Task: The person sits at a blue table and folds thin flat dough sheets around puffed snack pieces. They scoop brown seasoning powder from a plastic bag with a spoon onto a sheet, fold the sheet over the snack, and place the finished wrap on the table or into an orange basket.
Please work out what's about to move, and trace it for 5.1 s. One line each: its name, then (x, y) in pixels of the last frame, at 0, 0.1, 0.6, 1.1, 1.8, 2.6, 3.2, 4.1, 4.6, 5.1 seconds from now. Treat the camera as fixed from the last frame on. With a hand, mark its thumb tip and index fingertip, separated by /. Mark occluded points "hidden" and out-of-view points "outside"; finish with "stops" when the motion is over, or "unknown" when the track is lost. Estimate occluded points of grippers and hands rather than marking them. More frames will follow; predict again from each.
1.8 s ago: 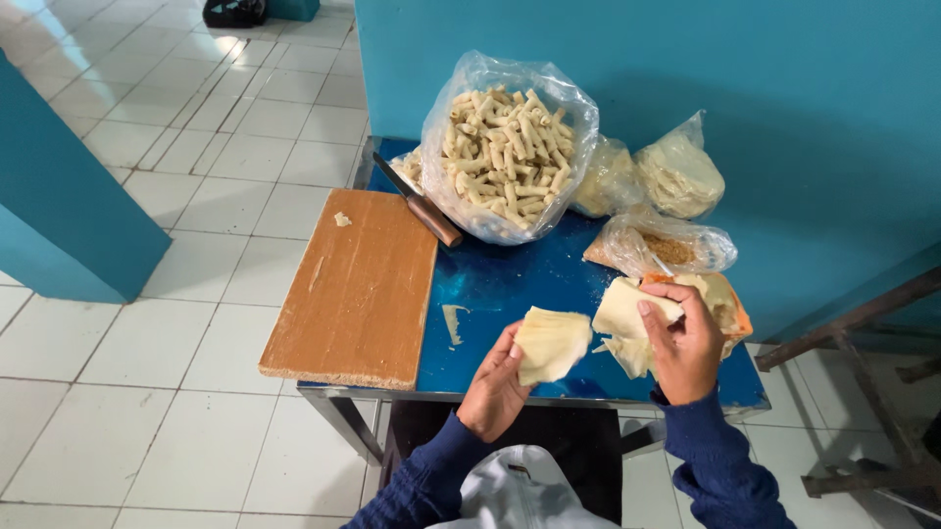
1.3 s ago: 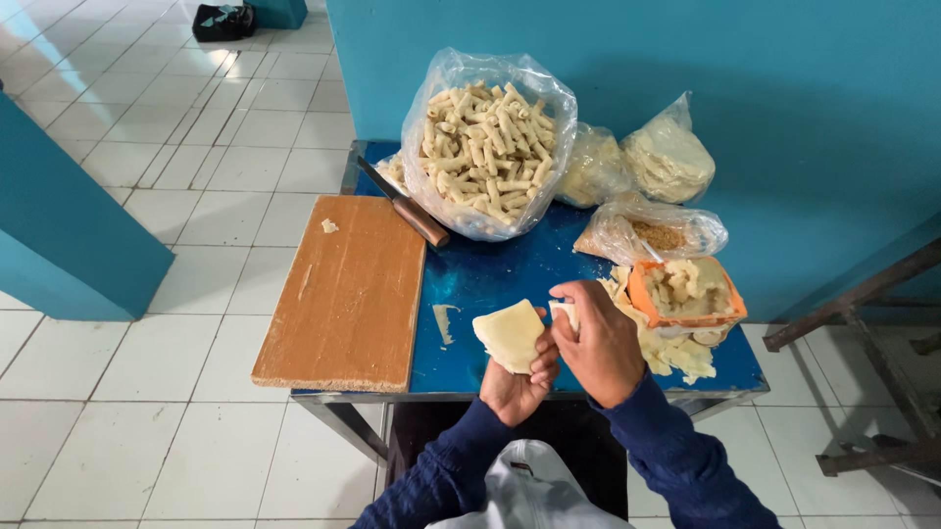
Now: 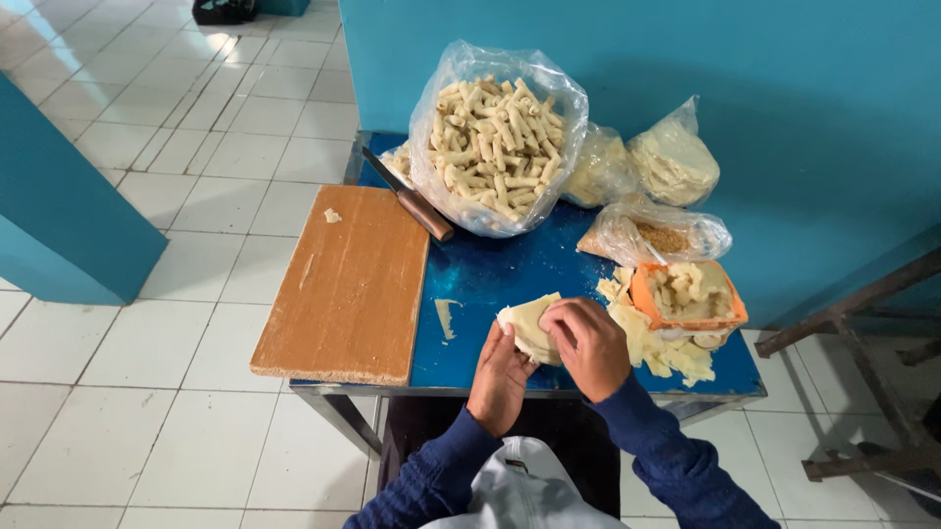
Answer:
stack of pale dough sheets: (532, 328) (529, 326) (532, 340) (526, 340) (519, 338) (517, 339) (492, 329) (512, 337) stops
thin translucent dough sheet: hidden hidden hidden hidden hidden hidden (588, 276) (537, 288) stops
left hand: (506, 326)/(522, 307) (510, 325)/(524, 309) (535, 334)/(530, 315) (538, 335)/(524, 318) (530, 338)/(518, 323) (513, 330)/(513, 321) (473, 322)/(482, 318) (501, 323)/(505, 312) (519, 335)/(508, 323) (529, 343)/(512, 326)
right hand: (544, 322)/(548, 316) (538, 333)/(548, 317) (548, 336)/(552, 337) (547, 336)/(543, 336) (539, 333)/(540, 328) (546, 325)/(543, 331) (603, 270)/(596, 268) (525, 330)/(525, 325) (534, 337)/(531, 339) (534, 343)/(526, 345)

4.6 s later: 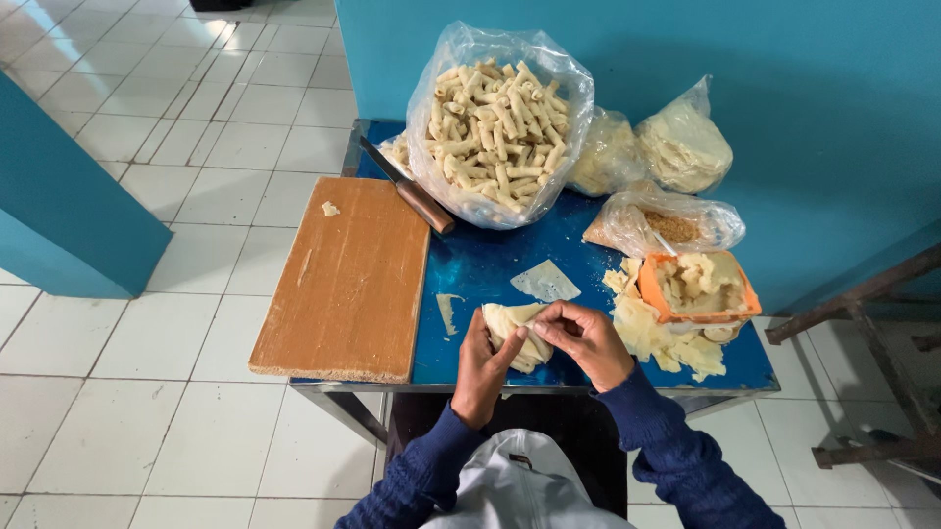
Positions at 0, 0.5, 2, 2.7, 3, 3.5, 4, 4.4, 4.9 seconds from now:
stack of pale dough sheets: (516, 334) (518, 335) (514, 333) (489, 334) (493, 331) (510, 334) (494, 334) (495, 328) (507, 328)
thin translucent dough sheet: hidden hidden (547, 321) (548, 284) (550, 285) (551, 287) (551, 287) hidden hidden
thin translucent dough sheet: hidden hidden hidden hidden hidden hidden (587, 265) (551, 291) (550, 292)
left hand: (523, 328)/(512, 315) (534, 336)/(516, 319) (496, 326)/(500, 312) (469, 327)/(475, 321) (477, 324)/(481, 316) (507, 326)/(504, 313) (477, 324)/(482, 316) (474, 326)/(484, 310) (503, 328)/(505, 308)
right hand: (539, 329)/(536, 331) (539, 335)/(531, 337) (578, 311)/(571, 312) (544, 297)/(545, 297) (538, 311)/(528, 292) (536, 326)/(538, 324) (594, 271)/(593, 268) (559, 313)/(555, 306) (523, 329)/(525, 317)

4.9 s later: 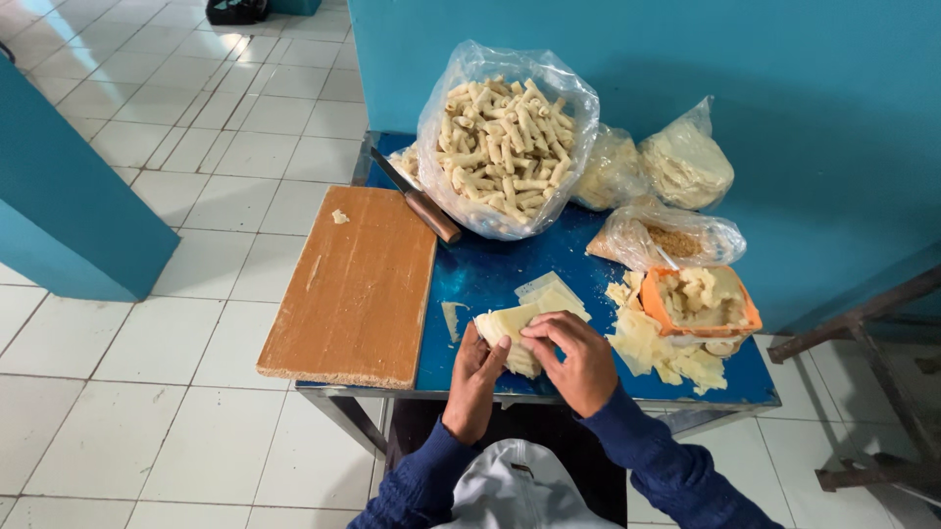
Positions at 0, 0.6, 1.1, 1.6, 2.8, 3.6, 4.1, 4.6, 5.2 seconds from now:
stack of pale dough sheets: (510, 338) (521, 347) (520, 350) (521, 351) (531, 357) (529, 359) (521, 352) (490, 348) (509, 344)
thin translucent dough sheet: hidden hidden hidden hidden hidden hidden (556, 347) (586, 293) (555, 309)
left hand: (506, 338)/(508, 318) (512, 339)/(514, 331) (529, 351)/(517, 333) (534, 350)/(522, 329) (550, 365)/(525, 342) (534, 351)/(522, 348) (529, 347)/(512, 339) (480, 341)/(475, 338) (491, 340)/(500, 327)
right hand: (525, 339)/(528, 328) (543, 344)/(544, 340) (547, 344)/(543, 348) (549, 343)/(540, 345) (552, 345)/(550, 347) (555, 348)/(550, 352) (552, 356)/(560, 350) (596, 304)/(595, 295) (561, 328)/(550, 314)

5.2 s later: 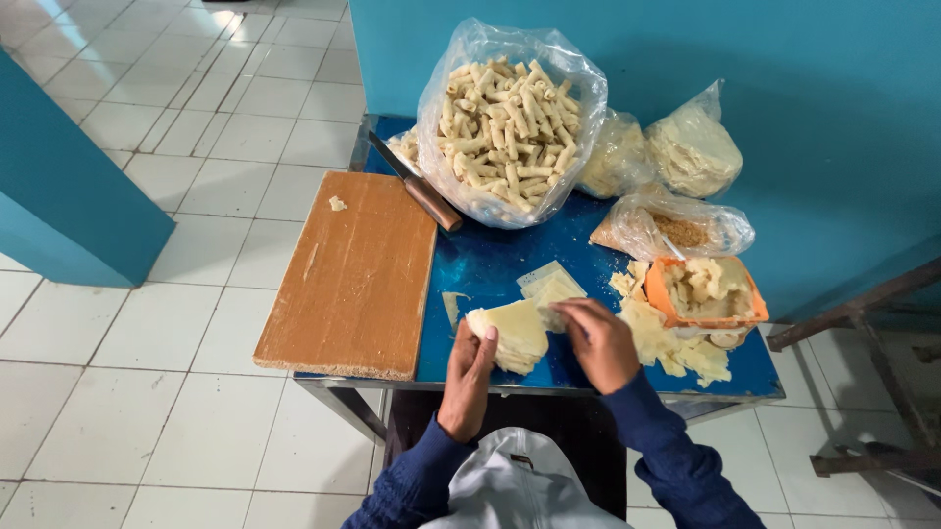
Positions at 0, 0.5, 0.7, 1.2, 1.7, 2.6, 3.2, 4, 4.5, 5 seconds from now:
stack of pale dough sheets: (510, 334) (521, 342) (518, 343) (530, 336) (534, 340) (483, 322) (396, 300) stops
thin translucent dough sheet: hidden hidden hidden hidden hidden (566, 324) (545, 341) (542, 349) (547, 361) (546, 354)
left hand: (492, 330)/(500, 316) (517, 337)/(516, 323) (535, 348)/(515, 327) (534, 339)/(528, 313) (545, 346)/(536, 312) (479, 317)/(471, 291) (532, 359)/(515, 329) (546, 357)/(542, 358) (540, 355)/(540, 358) (534, 349)/(537, 355)
right hand: (563, 317)/(552, 303) (543, 337)/(540, 331) (544, 339)/(539, 333) (550, 347)/(547, 326) (551, 343)/(555, 339) (588, 323)/(582, 321) (567, 345)/(568, 348) (558, 353)/(558, 353) (555, 352)/(555, 350) (551, 355)/(554, 351)

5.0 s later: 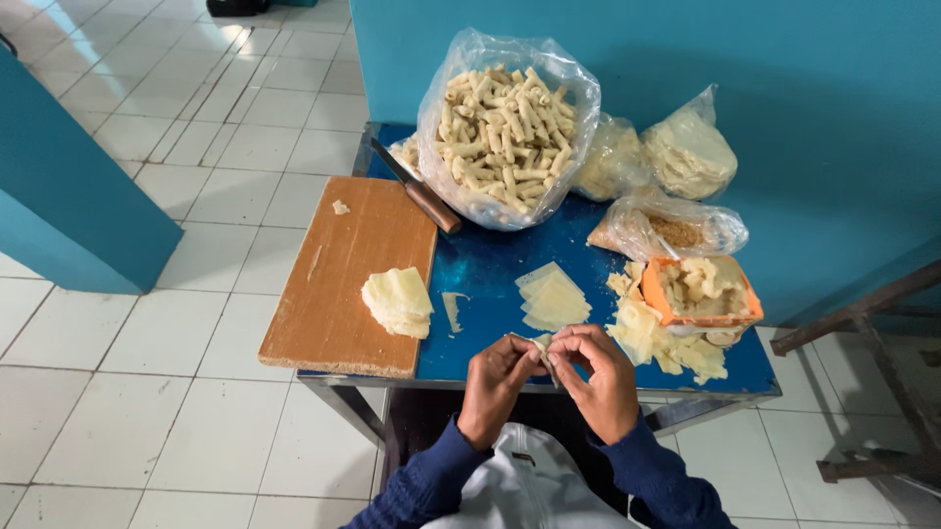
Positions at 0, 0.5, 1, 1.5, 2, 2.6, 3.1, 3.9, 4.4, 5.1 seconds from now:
thin translucent dough sheet: (545, 354) (539, 349) (538, 355) (555, 350) (558, 273) (553, 314) (556, 305) hidden hidden hidden
thin translucent dough sheet: hidden hidden hidden (518, 352) (507, 346) (515, 349) (552, 330) (554, 320) (554, 320) hidden
thin translucent dough sheet: hidden hidden hidden hidden hidden hidden hidden hidden (646, 339) (573, 341)
left hand: (534, 350)/(537, 356) (530, 354)/(525, 352) (524, 361)/(522, 359) (538, 347)/(526, 339) (510, 346)/(497, 343) (508, 338)/(495, 337) (538, 329)/(522, 313) (531, 340)/(520, 310) (531, 349)/(525, 330) (560, 335)/(549, 333)
right hand: (550, 356)/(553, 352) (571, 348)/(570, 351) (550, 365)/(547, 339) (561, 349)/(551, 355) (575, 284)/(572, 277) (570, 338)/(558, 330) (570, 334)/(579, 332) (656, 328)/(645, 315) (655, 340)/(657, 334) (584, 356)/(583, 328)

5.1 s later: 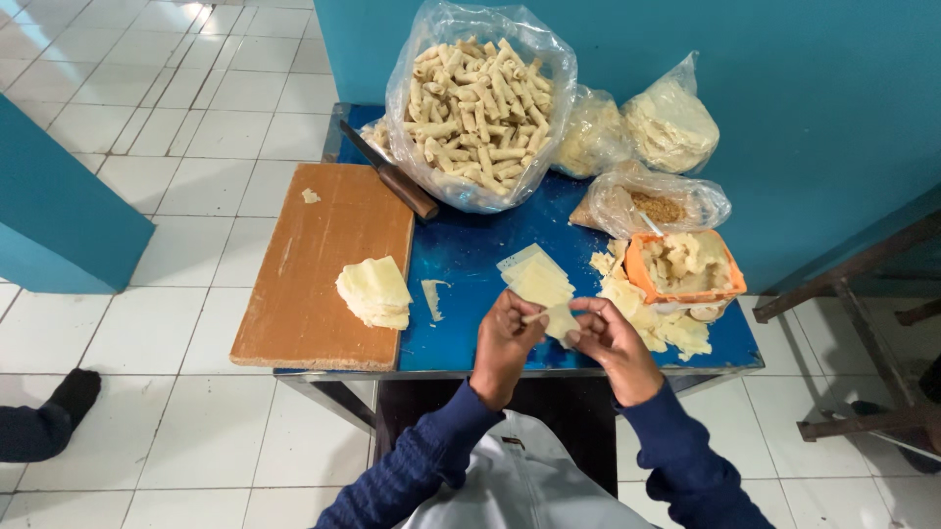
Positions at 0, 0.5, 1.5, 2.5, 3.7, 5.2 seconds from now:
thin translucent dough sheet: (559, 322) (548, 321) (537, 309) stops
left hand: (546, 317)/(534, 316) (539, 324)/(527, 299) (555, 375)/(553, 323) (555, 379)/(551, 324) (552, 382)/(543, 329) (549, 348)/(529, 319)
right hand: (570, 336)/(568, 308) (560, 333)/(572, 312) (639, 313)/(617, 294) (681, 307)/(684, 294) (702, 307)/(675, 274) (585, 295)/(544, 271)

